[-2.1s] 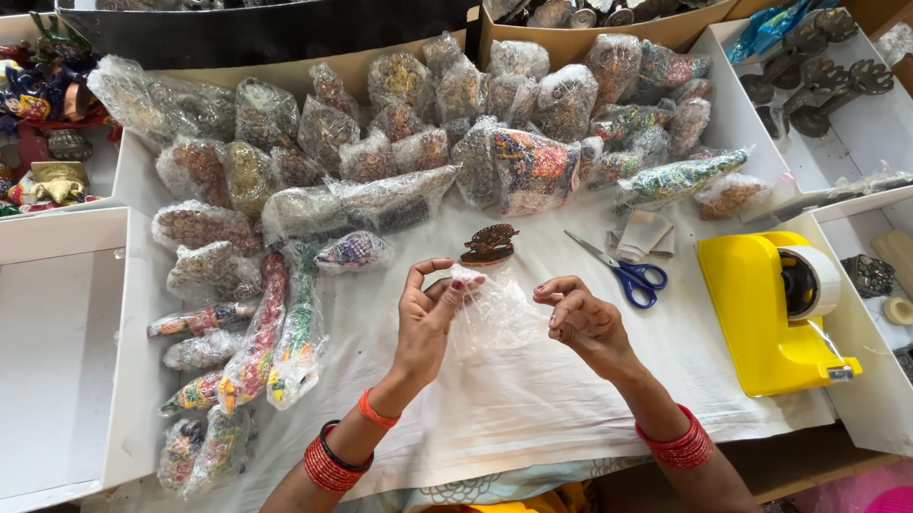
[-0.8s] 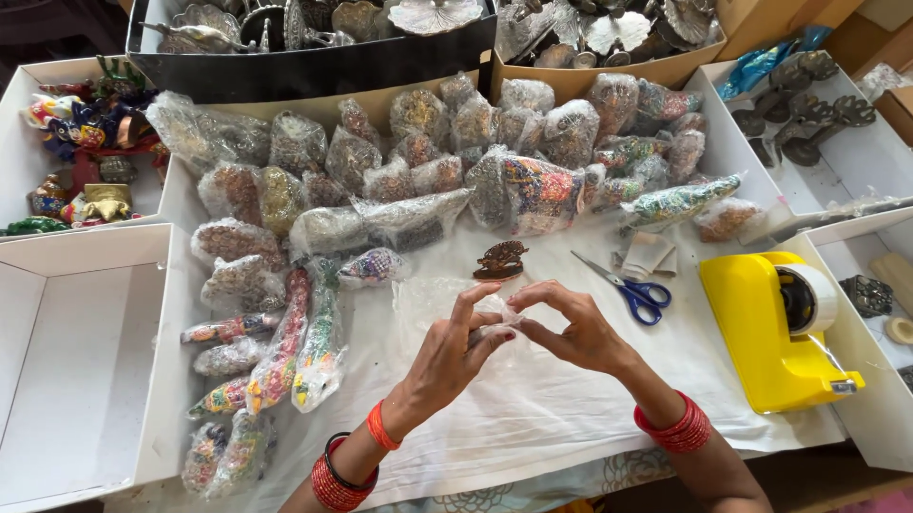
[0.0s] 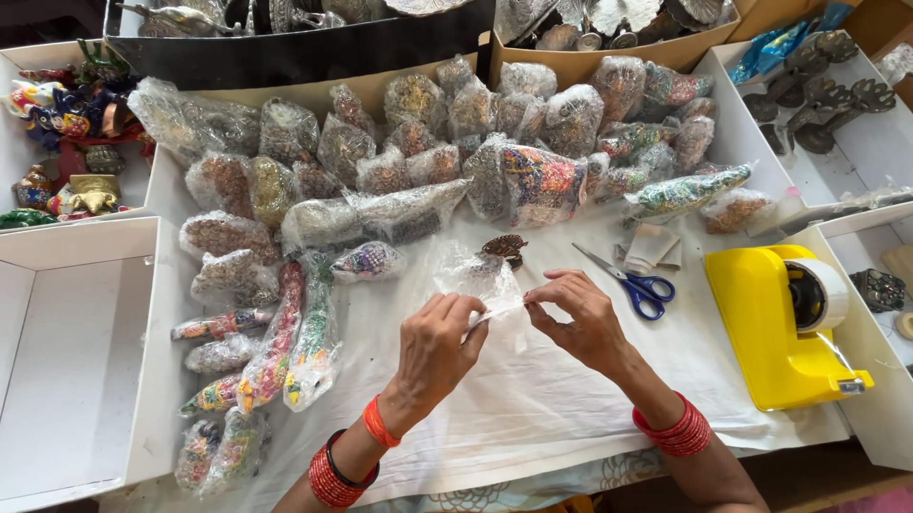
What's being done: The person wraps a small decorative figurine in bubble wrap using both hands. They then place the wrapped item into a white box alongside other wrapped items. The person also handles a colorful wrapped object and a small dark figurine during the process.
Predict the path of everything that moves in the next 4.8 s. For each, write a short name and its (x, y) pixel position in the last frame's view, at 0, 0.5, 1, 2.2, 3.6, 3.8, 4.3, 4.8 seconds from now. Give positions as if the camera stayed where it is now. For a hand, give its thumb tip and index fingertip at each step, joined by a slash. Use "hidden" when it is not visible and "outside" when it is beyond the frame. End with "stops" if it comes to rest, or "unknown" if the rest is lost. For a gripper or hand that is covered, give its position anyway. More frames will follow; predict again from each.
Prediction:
clear bubble wrap sheet: (482, 296) (486, 326) (482, 330) (494, 308) (499, 340) (509, 348) (445, 305) (468, 314)
left hand: (484, 321)/(478, 309) (488, 314)/(479, 317) (493, 318)/(479, 317) (499, 327)/(472, 288) (494, 325)/(495, 311) (489, 320)/(490, 309) (507, 329)/(496, 291) (511, 332)/(515, 309)
right hand: (527, 304)/(532, 296) (540, 320)/(528, 294) (517, 362)/(514, 337) (566, 283)/(562, 269) (547, 293)/(544, 291) (544, 293)/(543, 293) (543, 305)/(537, 300) (532, 315)/(527, 315)

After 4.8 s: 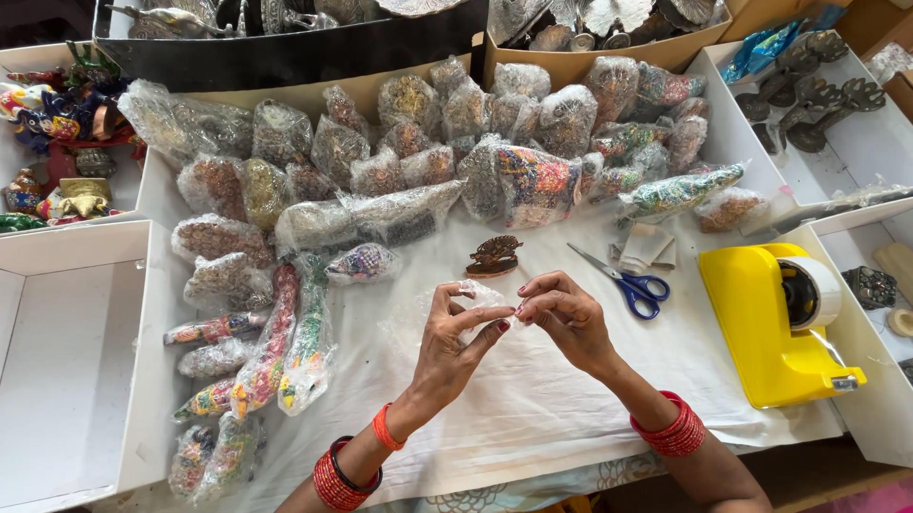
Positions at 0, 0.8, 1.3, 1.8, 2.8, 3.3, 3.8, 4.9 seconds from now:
clear bubble wrap sheet: (464, 313) (467, 312) (467, 309) (465, 312) (505, 304) (530, 311) (559, 303) (552, 311)
left hand: (507, 331)/(511, 308) (498, 326)/(496, 318) (503, 328)/(506, 311) (494, 319)/(493, 311) (493, 290)/(497, 288) (538, 295)/(541, 286) (565, 293)/(570, 284) (549, 293)/(563, 283)
right hand: (528, 314)/(523, 313) (525, 314)/(518, 314) (526, 313)/(519, 314) (523, 317)/(520, 317) (726, 365)/(737, 351) (691, 413)/(691, 396) (683, 420)/(690, 393) (695, 422)/(706, 401)

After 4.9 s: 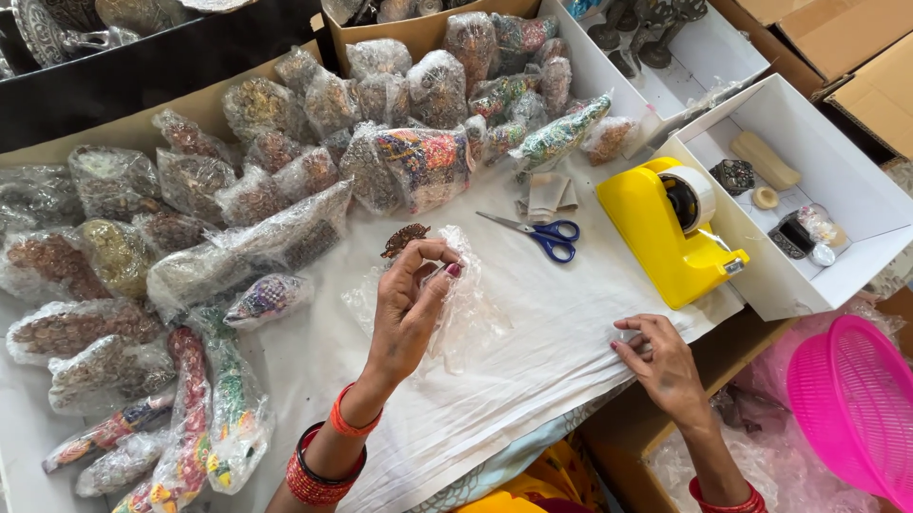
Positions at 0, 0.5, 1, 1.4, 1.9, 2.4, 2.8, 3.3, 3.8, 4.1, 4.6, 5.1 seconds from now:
clear bubble wrap sheet: (454, 296) (453, 291) (414, 262) (334, 279) (342, 265) (353, 275) (347, 264) (358, 266) (355, 247) (355, 251) (359, 256) (364, 256)
left hand: (446, 280)/(456, 266) (442, 275)/(449, 262) (417, 255)/(416, 246) (348, 260)/(338, 227) (398, 289)/(369, 264) (326, 246)/(348, 246) (294, 245)/(327, 227) (294, 275)/(358, 229) (336, 264)/(345, 251) (352, 268)/(358, 247) (381, 274)/(368, 246) (376, 279)/(372, 241)
right hand: (614, 347)/(618, 325) (617, 342)/(644, 296) (483, 269)/(467, 241) (404, 261)/(366, 243) (411, 240)/(404, 228) (409, 248)/(386, 238) (400, 297)/(381, 252) (410, 255)/(402, 250) (407, 252)/(422, 223) (400, 261)/(411, 210) (401, 270)/(409, 242) (414, 249)/(416, 246)

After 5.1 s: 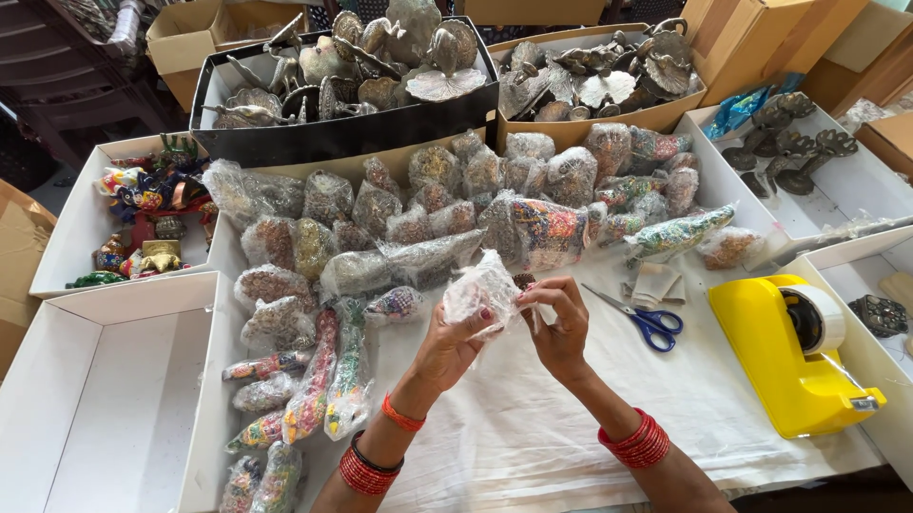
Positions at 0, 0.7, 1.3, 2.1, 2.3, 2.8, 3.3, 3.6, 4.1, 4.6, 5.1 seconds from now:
clear bubble wrap sheet: (481, 295) (476, 294) (481, 308) (466, 297) (468, 300) (471, 302) (452, 303) (449, 304) (439, 307) (461, 312) (460, 312)
left hand: (486, 313)/(490, 285) (478, 299)/(488, 289) (480, 301)/(494, 298) (477, 298)/(486, 295) (472, 297)/(483, 294) (470, 296)/(481, 292) (490, 308)/(492, 311) (489, 308)/(493, 310) (490, 309)/(489, 309) (488, 304)/(496, 312) (458, 294)/(469, 300)
right hand: (521, 302)/(524, 299) (515, 335)/(511, 292) (521, 313)/(512, 300) (507, 307)/(510, 301) (507, 309)/(510, 304) (512, 305)/(515, 297) (509, 308)/(505, 303) (508, 314)/(503, 308) (500, 319)/(500, 313) (506, 319)/(507, 317) (523, 302)/(526, 301)

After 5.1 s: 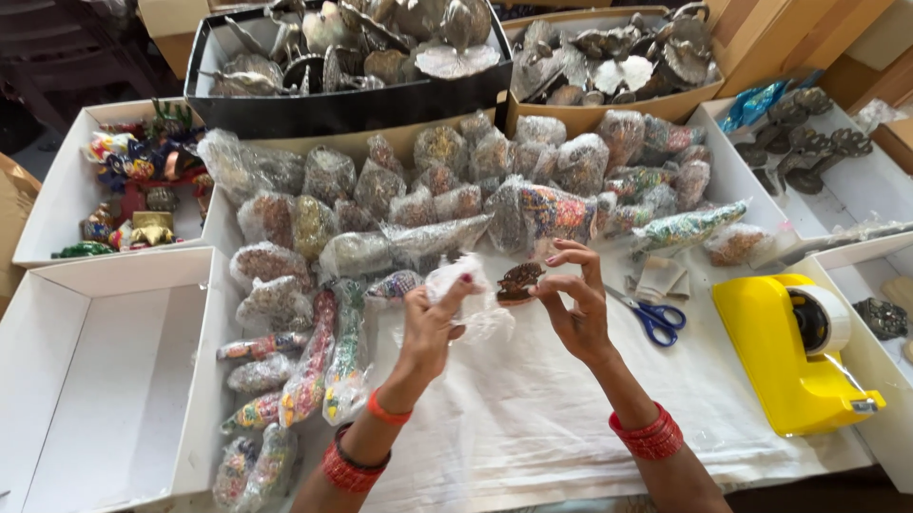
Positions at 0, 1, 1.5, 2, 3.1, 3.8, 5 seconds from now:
clear bubble wrap sheet: (465, 296) (448, 297) (462, 301) (463, 287) (485, 287) (468, 288) (498, 288)
left hand: (463, 277)/(474, 284) (495, 295)/(493, 293) (488, 284)/(496, 295) (450, 270)/(459, 283) (464, 314)/(470, 289) (418, 300)/(484, 238) (485, 319)/(476, 248)
right hand: (530, 289)/(534, 287) (505, 310)/(503, 303) (513, 305)/(511, 312) (527, 295)/(523, 301) (547, 276)/(554, 271) (543, 278)/(557, 249) (529, 303)/(526, 297)

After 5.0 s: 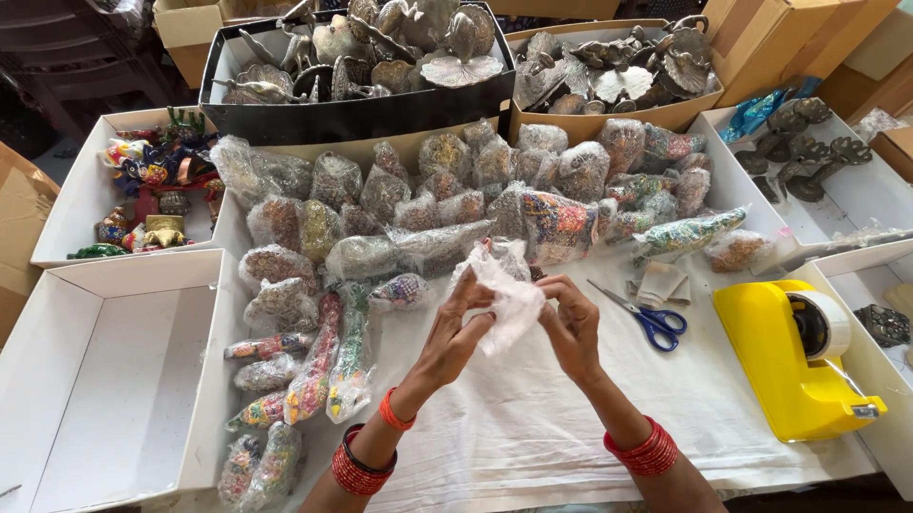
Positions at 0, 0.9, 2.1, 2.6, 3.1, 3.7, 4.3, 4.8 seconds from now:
clear bubble wrap sheet: (501, 292) (511, 262) (437, 320) (447, 321) (434, 243) (362, 207) (395, 297) (498, 334)
small dark brown figurine: (519, 284) (519, 284) (519, 284) (519, 284) (498, 274) (506, 322) (565, 325) (536, 372)
left hand: (489, 323)/(479, 253) (518, 337)/(480, 269) (373, 300)/(423, 276) (419, 309)/(441, 269) (450, 278)/(474, 225) (491, 269)/(505, 200) (535, 289)/(549, 229) (598, 321)/(560, 312)
right hand: (531, 306)/(528, 301) (560, 281)/(553, 284) (632, 368)/(633, 373) (553, 434)/(557, 421) (511, 297)/(513, 252) (517, 350)/(516, 329) (594, 372)/(573, 344) (573, 384)/(568, 354)

